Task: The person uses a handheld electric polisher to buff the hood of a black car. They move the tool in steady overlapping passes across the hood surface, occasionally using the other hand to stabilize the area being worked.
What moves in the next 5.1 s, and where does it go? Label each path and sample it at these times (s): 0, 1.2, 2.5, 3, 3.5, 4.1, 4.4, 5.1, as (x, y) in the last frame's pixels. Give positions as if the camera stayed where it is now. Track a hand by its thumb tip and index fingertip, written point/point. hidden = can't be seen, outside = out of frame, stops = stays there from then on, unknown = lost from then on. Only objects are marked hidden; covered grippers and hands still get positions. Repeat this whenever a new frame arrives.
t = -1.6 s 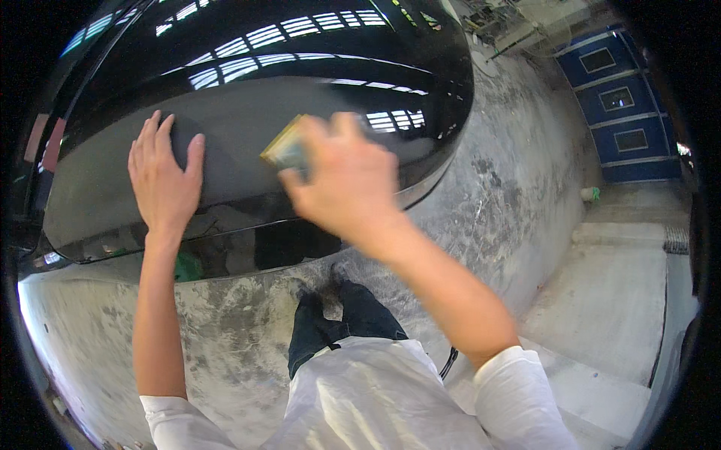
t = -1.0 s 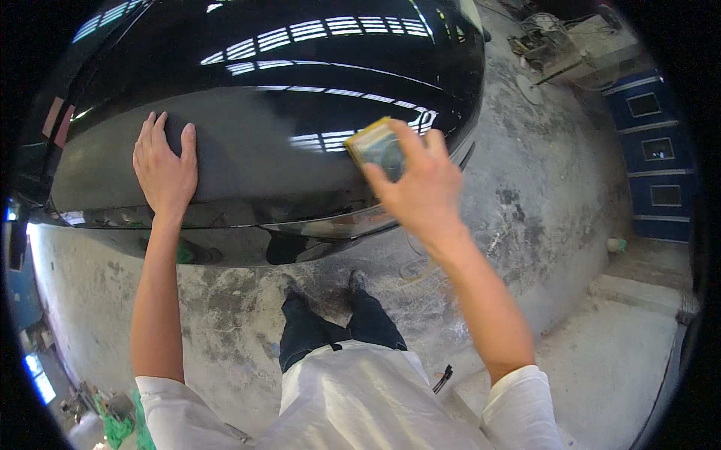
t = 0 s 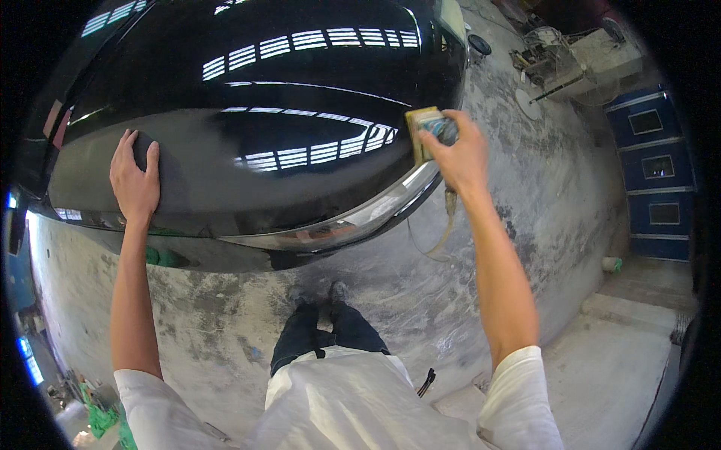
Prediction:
blue electric sander with yellow pad: (431, 133) (415, 113) (309, 83) (194, 81) (156, 90) (363, 90) (420, 116) (171, 101)
left hand: (150, 144)/(131, 132) (155, 147)/(132, 133) (168, 140)/(144, 133) (169, 140)/(144, 132) (158, 142)/(135, 137) (207, 137)/(181, 124) (207, 135)/(185, 122) (186, 145)/(160, 137)
right hand: (415, 137)/(438, 115) (419, 133)/(414, 93) (319, 101)/(301, 58) (200, 93)/(185, 60) (152, 104)/(144, 70) (374, 108)/(357, 67) (421, 132)/(412, 95) (171, 107)/(166, 76)

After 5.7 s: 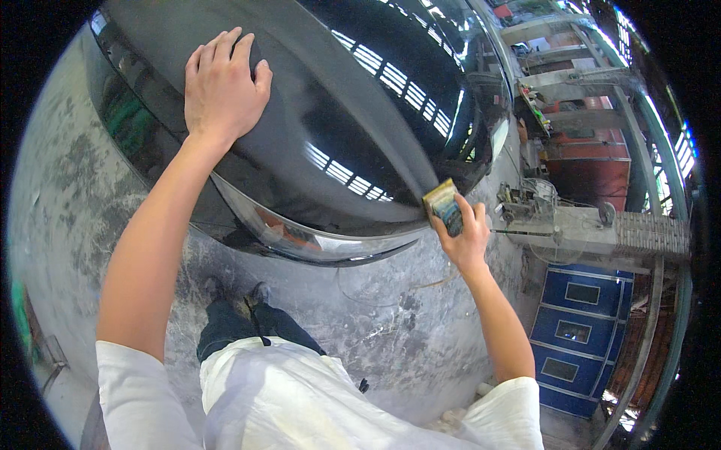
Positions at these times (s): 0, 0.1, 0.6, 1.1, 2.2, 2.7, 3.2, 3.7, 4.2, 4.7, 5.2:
blue electric sander with yellow pad: (445, 207) (444, 202) (435, 184) (393, 182) (270, 40) (405, 186) (240, 12) (335, 128) (323, 113) (386, 198) (281, 155)
left hand: (257, 62)/(246, 34) (255, 61)/(243, 33) (250, 64)/(236, 35) (249, 57)/(239, 29) (227, 48)/(197, 33) (243, 52)/(212, 40) (242, 54)/(203, 43) (238, 51)/(201, 40) (233, 48)/(202, 39) (235, 46)/(206, 38) (222, 48)/(197, 39)
right hand: (434, 214)/(454, 188) (433, 211)/(453, 186) (427, 197)/(445, 169) (393, 203)/(408, 165) (261, 46)/(286, 16) (396, 198)/(409, 160) (229, 13)/outside (333, 146)/(347, 97) (325, 129)/(346, 87) (374, 210)/(394, 170) (280, 186)/(303, 138)

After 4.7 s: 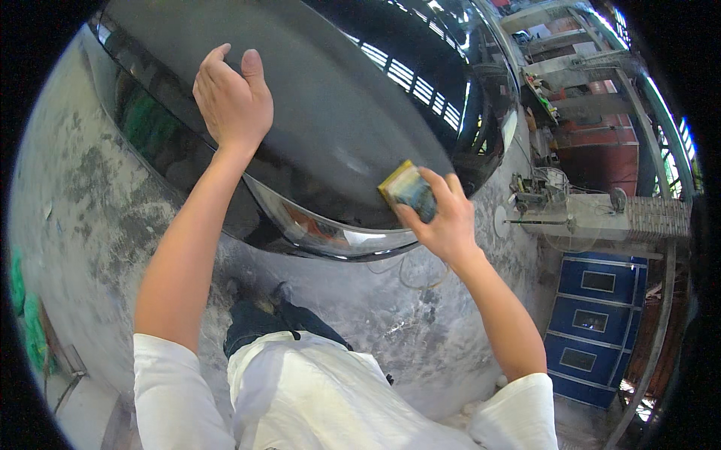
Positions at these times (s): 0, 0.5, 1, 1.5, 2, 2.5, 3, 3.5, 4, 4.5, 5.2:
blue electric sander with yellow pad: (409, 192) (309, 156) (418, 196) (468, 194) (465, 194) (470, 187) (474, 181) (457, 194) (476, 198) (451, 202) (428, 201)
left hand: (256, 53)/(224, 46) (242, 55)/(214, 47) (251, 52)/(219, 41) (299, 88)/(271, 52) (284, 78)/(260, 45) (281, 76)/(258, 44) (276, 74)/(255, 44) unknown
right hand: (398, 204)/(414, 166) (309, 185)/(329, 139) (406, 204)/(436, 192) (457, 189)/(477, 186) (453, 189)/(473, 188) (461, 182)/(480, 179) (465, 178)/(484, 172) (452, 194)/(476, 187) (464, 194)/(484, 191) (438, 202)/(465, 195) (417, 209)/(448, 201)

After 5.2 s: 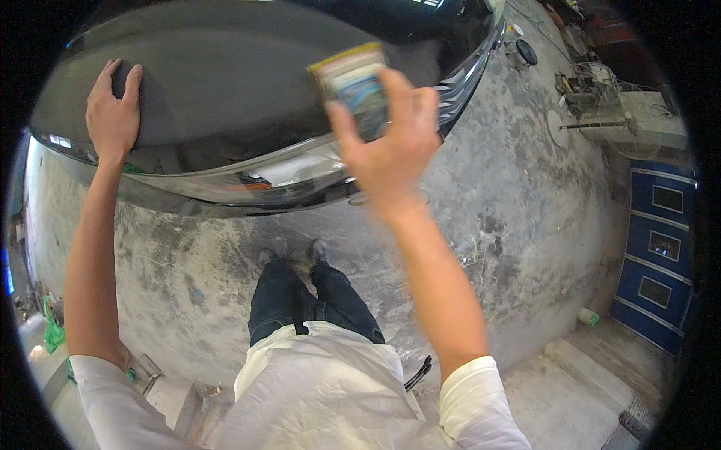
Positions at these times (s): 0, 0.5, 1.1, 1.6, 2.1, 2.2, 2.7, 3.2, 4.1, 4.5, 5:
blue electric sander with yellow pad: (356, 92) (395, 94) (395, 98) (333, 107) (216, 122) (303, 117) (306, 125) (299, 132) (406, 96) (215, 127) (224, 119)
left hand: (135, 67)/(113, 58) (139, 65)/(119, 56) (153, 64)/(134, 52) (146, 69)/(136, 49) (143, 61)/(144, 38) (142, 65)/(140, 43) (137, 71)/(132, 51) (138, 65)/(137, 41) (127, 76)/(124, 54) (156, 158)/(163, 161) (247, 155)/(312, 140)
right hand: (348, 110)/(391, 81) (374, 100)/(420, 79) (367, 96)/(417, 80) (302, 108)/(359, 84) (213, 144)/(231, 104) (280, 124)/(329, 98) (281, 129)/(330, 103) (278, 138)/(321, 111) (375, 96)/(425, 75) (251, 176)/(206, 125) (271, 148)/(212, 105)

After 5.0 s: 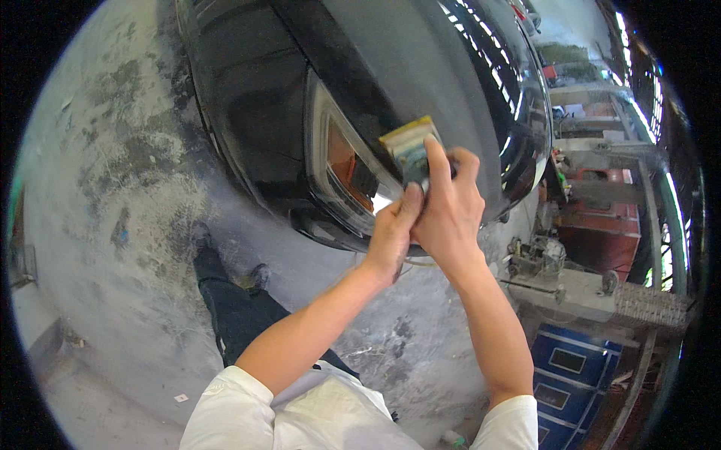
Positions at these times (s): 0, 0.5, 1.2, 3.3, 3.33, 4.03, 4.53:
blue electric sander with yellow pad: (415, 152) (420, 175) (410, 160) (405, 129) (397, 115) (351, 33) (371, 64)
left hand: (413, 189)/(436, 211) (412, 203)/(432, 233) (395, 196)/(423, 230) (414, 162)/(424, 214) (402, 144)/(416, 199) (359, 39)/(397, 99) (367, 81)/(393, 143)
right hand: (413, 194)/(433, 144) (413, 209)/(408, 162) (405, 202)/(399, 150) (414, 168)/(410, 108) (407, 149)/(401, 91) (366, 52)/(359, 11) (380, 103)/(373, 45)

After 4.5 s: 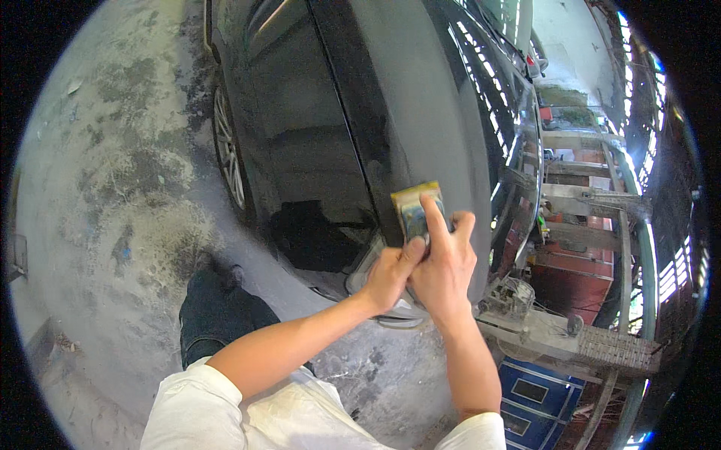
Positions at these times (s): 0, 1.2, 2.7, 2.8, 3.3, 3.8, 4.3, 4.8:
blue electric sander with yellow pad: (419, 213) (386, 103) (379, 101) (382, 107) (398, 144) (409, 190) (422, 239) (420, 240)
left hand: (416, 238)/(420, 277) (382, 119)/(411, 179) (371, 104)/(396, 169) (371, 112)/(398, 175) (394, 163)/(411, 222) (409, 218)/(417, 267) (420, 274)/(423, 305) (417, 273)/(419, 307)
right hand: (417, 246)/(426, 200) (394, 134)/(389, 77) (390, 125)/(383, 67) (391, 133)/(386, 76) (404, 176)/(402, 114) (412, 222)/(414, 164) (414, 267)/(426, 221) (410, 274)/(421, 218)

